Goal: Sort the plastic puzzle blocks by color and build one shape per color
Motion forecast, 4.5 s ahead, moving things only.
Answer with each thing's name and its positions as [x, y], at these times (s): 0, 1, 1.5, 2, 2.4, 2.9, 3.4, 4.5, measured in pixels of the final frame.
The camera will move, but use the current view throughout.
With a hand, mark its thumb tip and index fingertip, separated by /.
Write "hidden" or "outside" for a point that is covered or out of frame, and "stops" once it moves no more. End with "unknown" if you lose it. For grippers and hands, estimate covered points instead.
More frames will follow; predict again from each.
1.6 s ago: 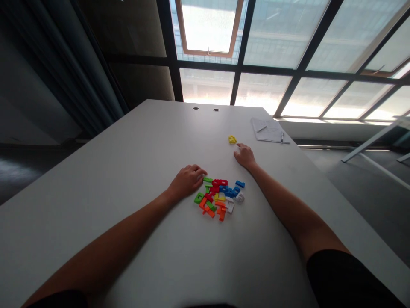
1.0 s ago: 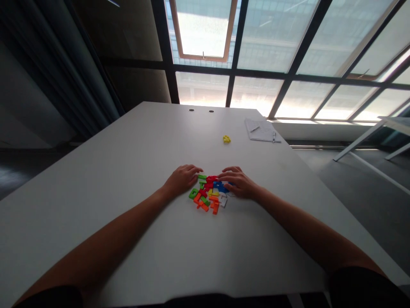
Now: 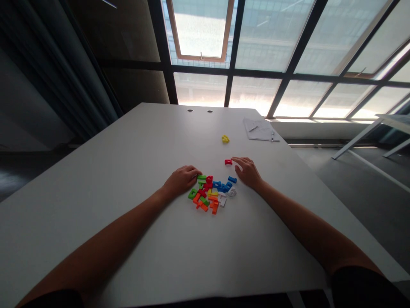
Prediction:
red plastic puzzle block: [228, 162] [227, 159] [213, 150] [206, 138] stops
small red plastic puzzle block: [208, 187] [208, 187] [208, 187] [208, 187] [208, 187] [208, 187] [208, 187] [210, 155]
blue bar puzzle block: [232, 180] [232, 180] [232, 180] [232, 180] [241, 184] [239, 197] stops
right hand: [236, 166]/[230, 159] [232, 170]/[227, 160] [217, 158]/[212, 150] [204, 147]/[205, 139] [206, 156]/[203, 150] [216, 152]/[212, 152] [214, 183]/[211, 183] [214, 154]/[210, 155]

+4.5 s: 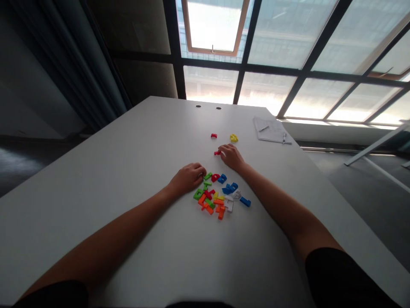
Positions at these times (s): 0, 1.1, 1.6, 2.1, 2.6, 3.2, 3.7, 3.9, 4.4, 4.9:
small red plastic puzzle block: [217, 153] [216, 139] stops
red square puzzle block: [215, 178] [215, 178] [215, 178] [215, 178] [215, 176] [208, 151] [209, 136] stops
green bar puzzle block: [208, 175] [208, 175] [208, 175] [208, 175] [209, 176] [207, 160] [206, 155] stops
left hand: [202, 176]/[204, 177] [202, 176]/[204, 177] [202, 176]/[205, 177] [202, 176]/[210, 170] [206, 178]/[212, 172] [208, 156]/[210, 153] [210, 140]/[210, 138] [210, 139]/[210, 138] [205, 139]/[206, 137] [205, 140]/[209, 140]
right hand: [221, 153]/[217, 153] [217, 147]/[213, 141] [218, 146]/[216, 141] [226, 169]/[221, 170] [226, 175]/[216, 177] [226, 171]/[218, 169] stops

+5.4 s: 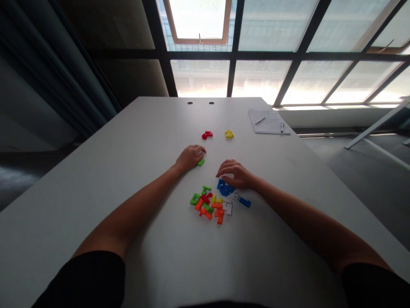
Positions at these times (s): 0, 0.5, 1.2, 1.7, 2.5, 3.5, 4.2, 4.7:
red T-shaped puzzle block: [207, 198] [206, 198] [225, 162] [226, 163] [217, 147] [210, 137] stops
green bar puzzle block: [201, 162] [203, 177] stops
left hand: [202, 154]/[205, 153] [198, 168]/[205, 169] [197, 169]/[206, 167] [198, 169]/[206, 168] stops
right hand: [221, 178]/[216, 181] [210, 196]/[207, 197] [229, 162]/[227, 159] [229, 164]/[225, 164] [224, 146]/[218, 144] [212, 144]/[209, 141] [216, 148]/[213, 144] [227, 171]/[221, 166]

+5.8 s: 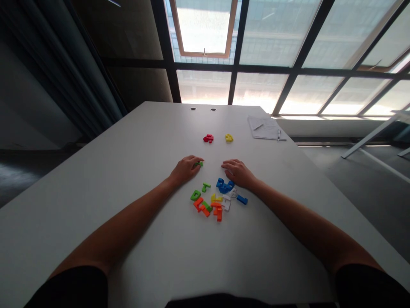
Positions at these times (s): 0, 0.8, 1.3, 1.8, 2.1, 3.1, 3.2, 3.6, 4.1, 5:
green bar puzzle block: [199, 163] [200, 164] [204, 158] [207, 153] [207, 152] [207, 152] [207, 152] [208, 154] stops
green T-shaped puzzle block: [206, 187] [206, 187] [206, 187] [206, 187] [205, 188] [204, 150] [205, 150] [205, 152] stops
left hand: [199, 166]/[204, 162] [198, 160]/[200, 155] [202, 160]/[207, 158] [207, 157]/[211, 152] [209, 185]/[211, 182] [204, 147]/[205, 147] [204, 148]/[206, 147] [206, 149]/[208, 146] [209, 158]/[211, 156] [197, 187]/[202, 180]

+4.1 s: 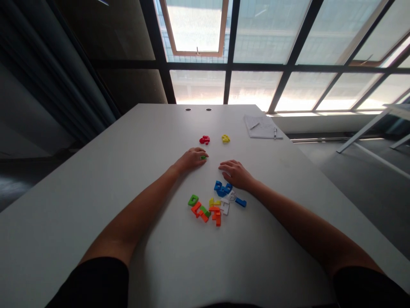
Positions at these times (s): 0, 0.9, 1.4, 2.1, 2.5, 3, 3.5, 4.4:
green square puzzle block: [193, 200] [193, 200] [196, 197] [196, 171] [197, 168] [196, 163] [200, 157] [200, 157]
left hand: [206, 160]/[208, 158] [194, 191]/[199, 183] [191, 199]/[198, 189] [195, 176]/[197, 163] [199, 172]/[201, 161] [197, 165]/[195, 161] [200, 160]/[200, 157] [198, 161]/[200, 156]

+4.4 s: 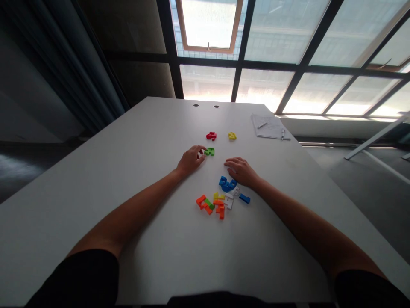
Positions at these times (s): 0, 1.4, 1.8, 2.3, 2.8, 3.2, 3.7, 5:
green plastic puzzle block: [209, 204] [209, 174] [209, 164] [212, 163] [215, 162] [216, 160] [213, 150] [215, 151]
left hand: [204, 156]/[206, 151] [212, 171]/[209, 173] [209, 156]/[209, 154] [213, 163]/[215, 156] [213, 164]/[211, 162] [212, 164]/[211, 156] [213, 163]/[210, 164] [209, 159]/[207, 146]
right hand: [229, 170]/[224, 166] [229, 170]/[223, 166] [229, 170]/[223, 166] [229, 170]/[223, 166] [219, 166]/[216, 162] [221, 160]/[218, 159] [216, 149]/[215, 148] [219, 156]/[215, 148]

